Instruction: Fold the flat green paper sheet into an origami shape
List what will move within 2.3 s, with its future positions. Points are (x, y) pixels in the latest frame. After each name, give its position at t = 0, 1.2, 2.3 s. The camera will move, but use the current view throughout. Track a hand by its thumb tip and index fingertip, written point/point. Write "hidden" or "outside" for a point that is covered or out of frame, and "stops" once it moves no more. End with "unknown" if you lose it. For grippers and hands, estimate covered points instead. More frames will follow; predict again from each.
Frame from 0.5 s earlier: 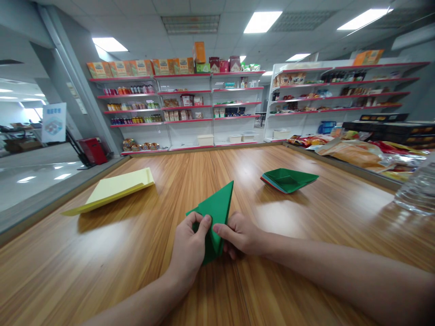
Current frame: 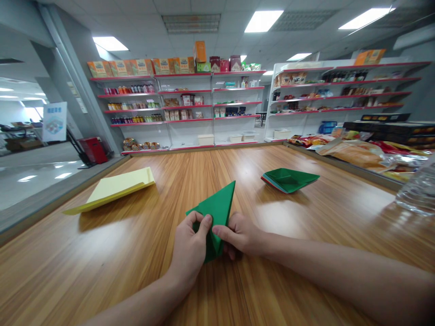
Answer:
left hand: (212, 214)/(206, 230) (210, 209)/(213, 213) (210, 212)/(211, 217)
right hand: (212, 230)/(228, 252) (220, 219)/(231, 231) (220, 219)/(226, 232)

